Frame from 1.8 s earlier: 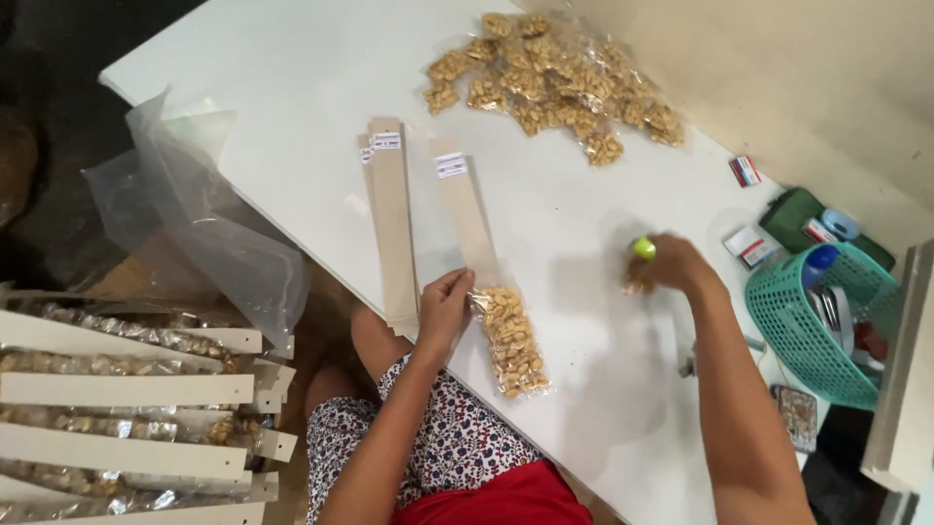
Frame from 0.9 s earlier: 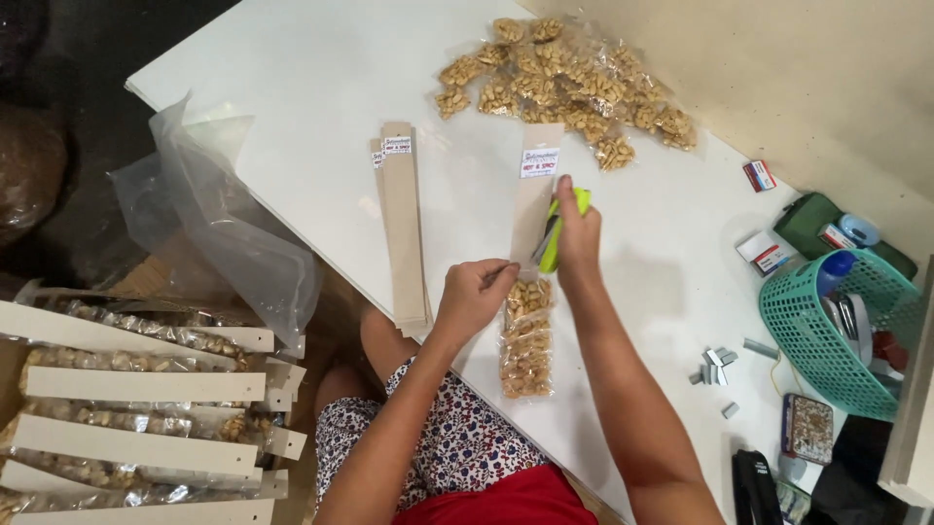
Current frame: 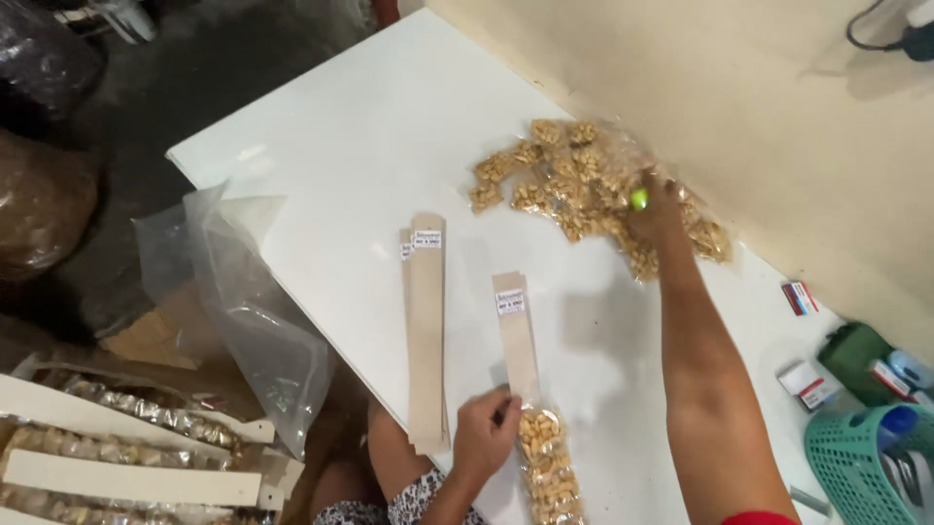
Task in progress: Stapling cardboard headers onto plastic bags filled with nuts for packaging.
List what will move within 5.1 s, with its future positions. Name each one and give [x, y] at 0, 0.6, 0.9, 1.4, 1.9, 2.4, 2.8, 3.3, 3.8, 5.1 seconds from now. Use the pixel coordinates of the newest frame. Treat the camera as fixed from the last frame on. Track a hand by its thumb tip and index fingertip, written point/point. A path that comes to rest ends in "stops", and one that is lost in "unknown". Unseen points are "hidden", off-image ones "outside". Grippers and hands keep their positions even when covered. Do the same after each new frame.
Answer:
lime green stapler: [639, 200] [713, 370] [624, 431] [581, 414] [598, 387] [607, 361] [666, 399] [596, 411] [608, 375] [592, 392]
labelled cardboard strip: [531, 401] [517, 417] [514, 421] [529, 425] [561, 434] [557, 443] [537, 441] [548, 452] [576, 459] [549, 471]
small bag of nuts: [541, 432] [526, 441] [523, 446] hidden hidden hidden hidden hidden hidden hidden
small bag of nuts: hidden [600, 445] [595, 469] [535, 459] [568, 480] [573, 485] [545, 459] hidden hidden hidden
small bag of nuts: hidden [639, 379] [639, 379] [639, 379] [639, 379] [639, 379] [630, 419] [546, 436] [576, 450] hidden
small bag of nuts: hidden hidden [595, 396] [595, 396] [595, 396] [595, 396] [595, 396] [595, 396] hidden [549, 436]
small bag of nuts: hidden [680, 360] [694, 372] stops
left hand: [517, 400]/[523, 408] [506, 411]/[510, 409] [503, 417]/[494, 401] [505, 419]/[514, 402] [552, 426]/[553, 422] [551, 433]/[554, 435] [518, 407]/[519, 396] [535, 405]/[536, 402] [570, 424]/[572, 418] [535, 400]/[536, 396]
right hand: [623, 210]/[647, 169] [680, 376]/[693, 341] [593, 446]/[618, 423] [543, 412]/[549, 404] [603, 331]/[589, 351] [576, 334]/[588, 346] [638, 415]/[649, 412] [558, 418]/[568, 403] [612, 322]/[596, 341] [555, 399]/[559, 376]

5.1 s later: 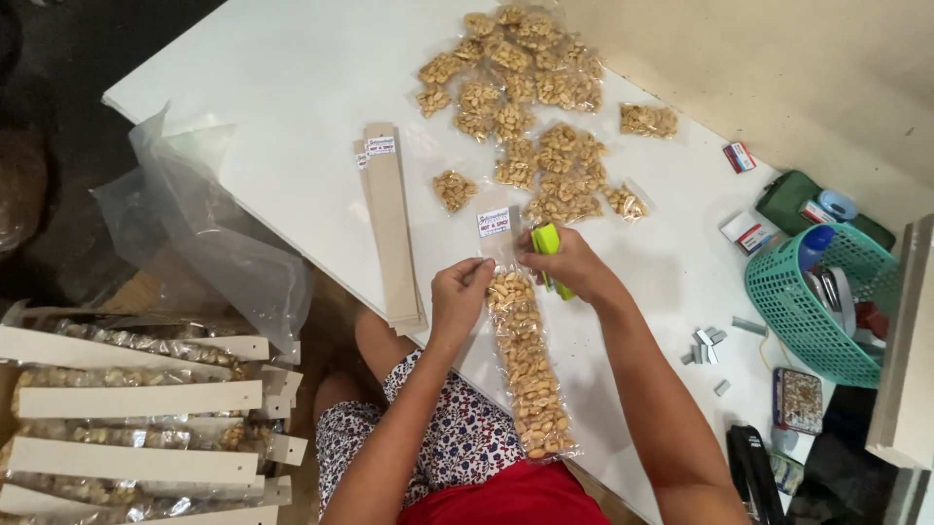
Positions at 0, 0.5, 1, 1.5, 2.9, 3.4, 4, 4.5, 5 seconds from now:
lime green stapler: [547, 251] [554, 223] [649, 211] [623, 222] [546, 224] [590, 281] [570, 312] [586, 279] [565, 237]
labelled cardboard strip: [517, 324] [534, 327] [521, 347] [527, 342] [539, 349] [403, 350] [141, 466] stops
small bag of nuts: [509, 289] [537, 293] [511, 303] [513, 302] hidden hidden hidden hidden hidden
small bag of nuts: [625, 201] [625, 201] [624, 203] [571, 262] [529, 292] hidden hidden hidden hidden
small bag of nuts: hidden hidden [534, 250] [534, 250] [534, 250] [534, 250] [534, 250] [534, 250] [517, 257]
left hand: [495, 264]/[498, 265] [523, 268]/[528, 267] [491, 275]/[490, 279] [491, 272]/[493, 266] [516, 266]/[525, 264] [317, 374]/[320, 372] [244, 404]/[209, 388] [388, 288]/[379, 287] [386, 284]/[377, 287]
right hand: [514, 261]/[517, 244] [548, 176]/[548, 202] [638, 212]/[683, 189] [581, 236]/[585, 221] [560, 176]/[543, 208] [578, 236]/[570, 253] [550, 278]/[550, 290] [551, 287]/[568, 287] [538, 251]/[550, 244]

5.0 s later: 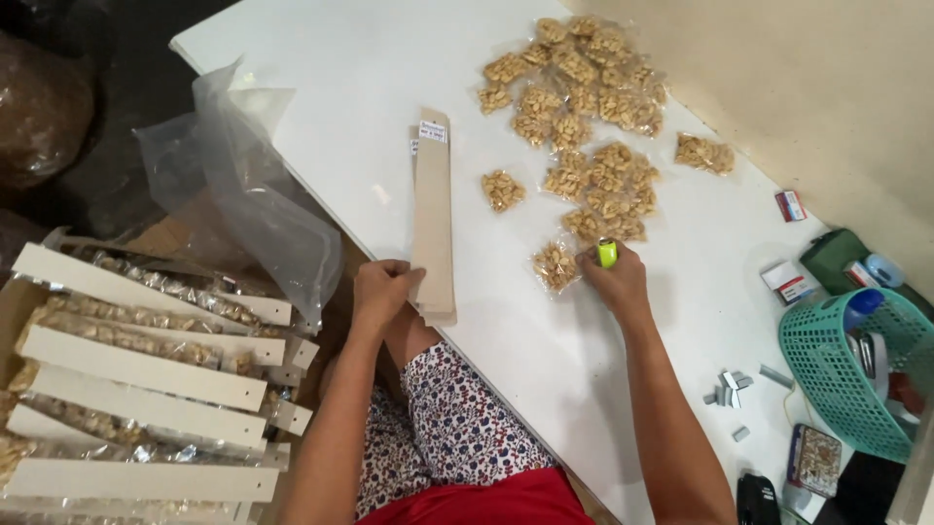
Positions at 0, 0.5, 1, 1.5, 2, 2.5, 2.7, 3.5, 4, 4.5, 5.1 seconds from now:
lime green stapler: [607, 254] [544, 277] [563, 272] [566, 242] [649, 227] [623, 264] [592, 254] [587, 247] [605, 260] [571, 263] [573, 248]
labelled cardboard strip: [433, 213] [465, 155] [498, 153] [551, 154] [474, 186] [478, 167] [510, 158] [605, 147] [497, 217] [504, 189] [537, 181]
small bag of nuts: [555, 265] [498, 313] [517, 312] [540, 308] [510, 305] [514, 292] hidden hidden hidden hidden hidden
small bag of nuts: hidden hidden hidden hidden [623, 223] [579, 309] [539, 306] [553, 301] [531, 323] hidden hidden
small bag of nuts: hidden hidden hidden hidden hidden hidden [580, 313] [580, 313] [580, 313] [529, 310] [541, 311]
left hand: [423, 271]/[411, 272] [483, 269]/[477, 264] [509, 286]/[505, 281] [533, 288]/[537, 285] [495, 281]/[494, 271] [497, 265]/[498, 259] [516, 271]/[520, 263] [548, 280]/[550, 275] [512, 293]/[508, 281] [511, 285]/[516, 273] [537, 285]/[542, 286]
right hand: [578, 264]/[589, 258] [505, 289]/[513, 277] [524, 268]/[531, 263] [567, 189]/[564, 215] [618, 239]/[653, 237] [593, 280]/[587, 267] [556, 274]/[557, 259] [596, 184]/[593, 211] [576, 279]/[603, 264] [538, 279]/[541, 257] [587, 198]/[565, 222]

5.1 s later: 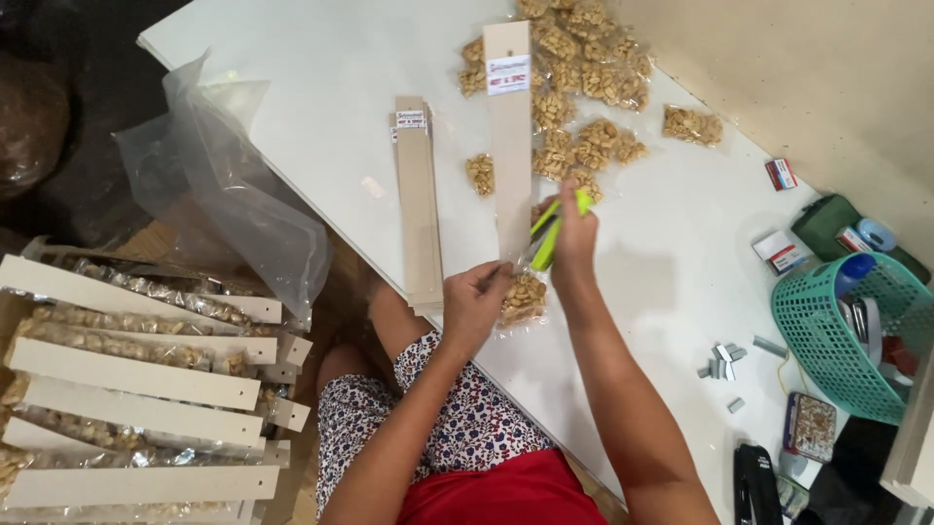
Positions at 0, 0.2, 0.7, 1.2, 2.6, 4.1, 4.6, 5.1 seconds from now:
lime green stapler: [556, 230] [545, 226] [555, 279] [559, 251] [552, 306] [480, 327] [516, 318] [512, 307]
labelled cardboard strip: [512, 163] [526, 161] [453, 205] [481, 195] [483, 218] stops
small bag of nuts: [522, 296] [526, 296] [501, 301] hidden hidden hidden hidden hidden
small bag of nuts: [521, 226] [521, 226] [536, 249] [513, 294] [500, 261] stops
strip of staples: hidden hidden hidden hidden hidden [740, 392] [577, 344] hidden
left hand: [519, 270]/[525, 270] [514, 271]/[523, 270] [474, 274]/[475, 267] [479, 276]/[484, 264] [527, 312]/[537, 305] [501, 333]/[481, 301] [542, 325]/[517, 295] [534, 314]/[512, 282]
right hand: [567, 179]/[547, 205] [549, 177]/[543, 204] [561, 292]/[556, 266] [527, 265]/[525, 252] [538, 274]/[532, 292] [738, 399]/[750, 394] [590, 354]/[587, 348] [567, 313]/[571, 308]

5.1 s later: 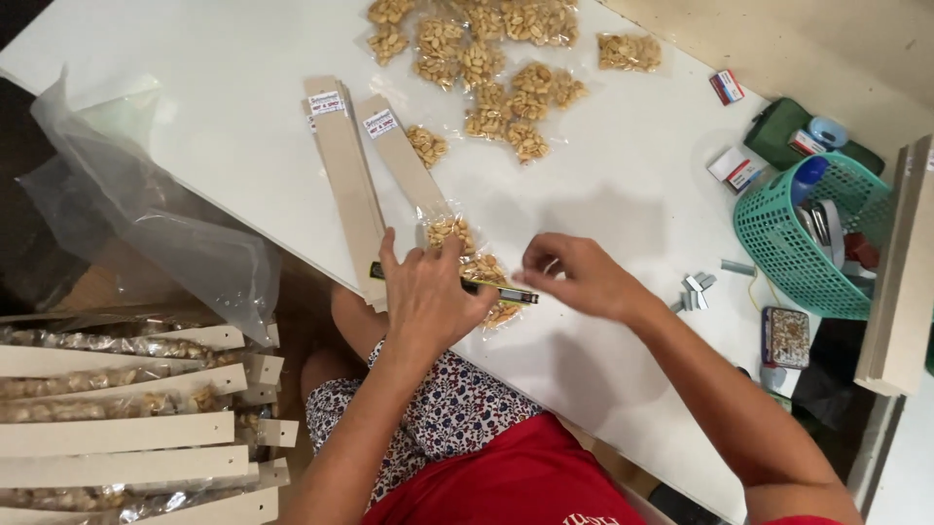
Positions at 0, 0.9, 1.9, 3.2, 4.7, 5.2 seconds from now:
lime green stapler: [464, 284] [471, 193] [535, 197] [518, 185] [460, 133] [486, 181]
labelled cardboard strip: [423, 193] [433, 195] [465, 169] [442, 186] [423, 219] [434, 204]
small bag of nuts: [448, 235] [452, 234] [486, 260] hidden hidden hidden
small bag of nuts: [525, 141] [525, 141] [525, 141] [483, 250] [461, 257] hidden
small bag of nuts: [425, 144] [425, 144] [425, 144] [425, 144] [425, 155] [465, 240]
left hand: [487, 287]/[460, 258] [421, 193]/[412, 196] [471, 234]/[473, 231] [437, 226]/[445, 226] [429, 237]/[436, 237] [445, 215]/[452, 222]
right hand: [521, 278]/[525, 272] [451, 222]/[468, 208] [524, 168]/[509, 189] [489, 210]/[490, 199] [447, 149]/[454, 131] [457, 205]/[457, 184]

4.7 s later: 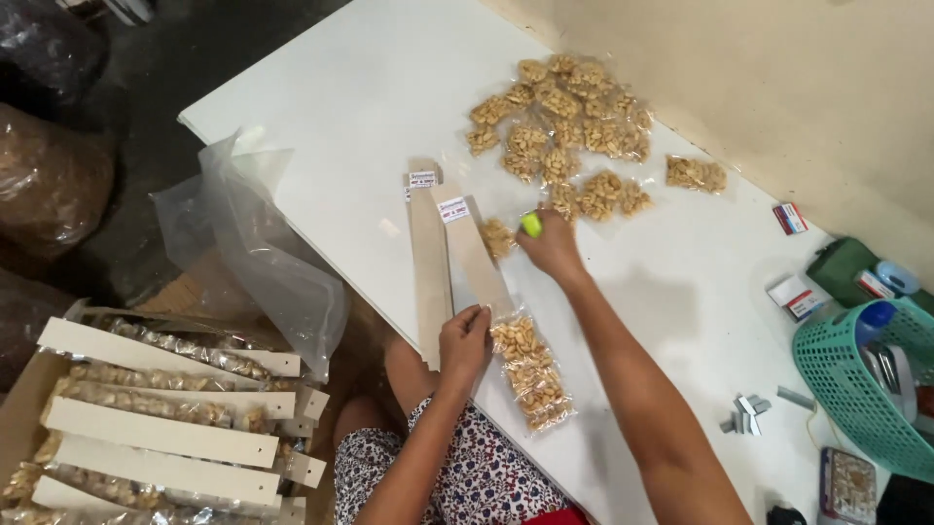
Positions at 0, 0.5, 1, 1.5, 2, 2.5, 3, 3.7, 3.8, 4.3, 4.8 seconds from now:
lime green stapler: [533, 225] [553, 272] [568, 268] [577, 214] [628, 208] [627, 275] [588, 273] [588, 247] [641, 231] [607, 278] [596, 260]
labelled cardboard strip: [489, 295] [504, 285] [546, 283] [514, 294] [517, 306] [518, 307] [534, 299] [535, 313] [521, 320] [530, 326] [544, 329]
small bag of nuts: [498, 238] [525, 321] [550, 332] [535, 324] [534, 327] hidden hidden hidden hidden hidden hidden
small bag of nuts: hidden hidden hidden hidden hidden [584, 308] [539, 318] [542, 333] [530, 335] hidden hidden
small bag of nuts: hidden hidden hidden hidden hidden [617, 238] [617, 238] [617, 238] [614, 239] [551, 331] [544, 323]
left hand: [490, 312]/[495, 313] [512, 296]/[515, 303] [535, 306]/[544, 307] [507, 299]/[510, 312] [510, 301]/[509, 300] [507, 302]/[506, 298] [525, 294]/[526, 294] [524, 306]/[526, 303] [509, 310]/[515, 309] [503, 292]/[510, 295] [530, 296]/[532, 295]
right hand: [519, 236]/[528, 221] [523, 288]/[525, 270] [575, 217]/[564, 242] [545, 222]/[558, 223] [644, 225]/[637, 176] [587, 286]/[585, 270] [561, 268]/[565, 263] [564, 220]/[572, 234] [615, 226]/[630, 232] [568, 300]/[570, 284] [589, 227]/[579, 240]

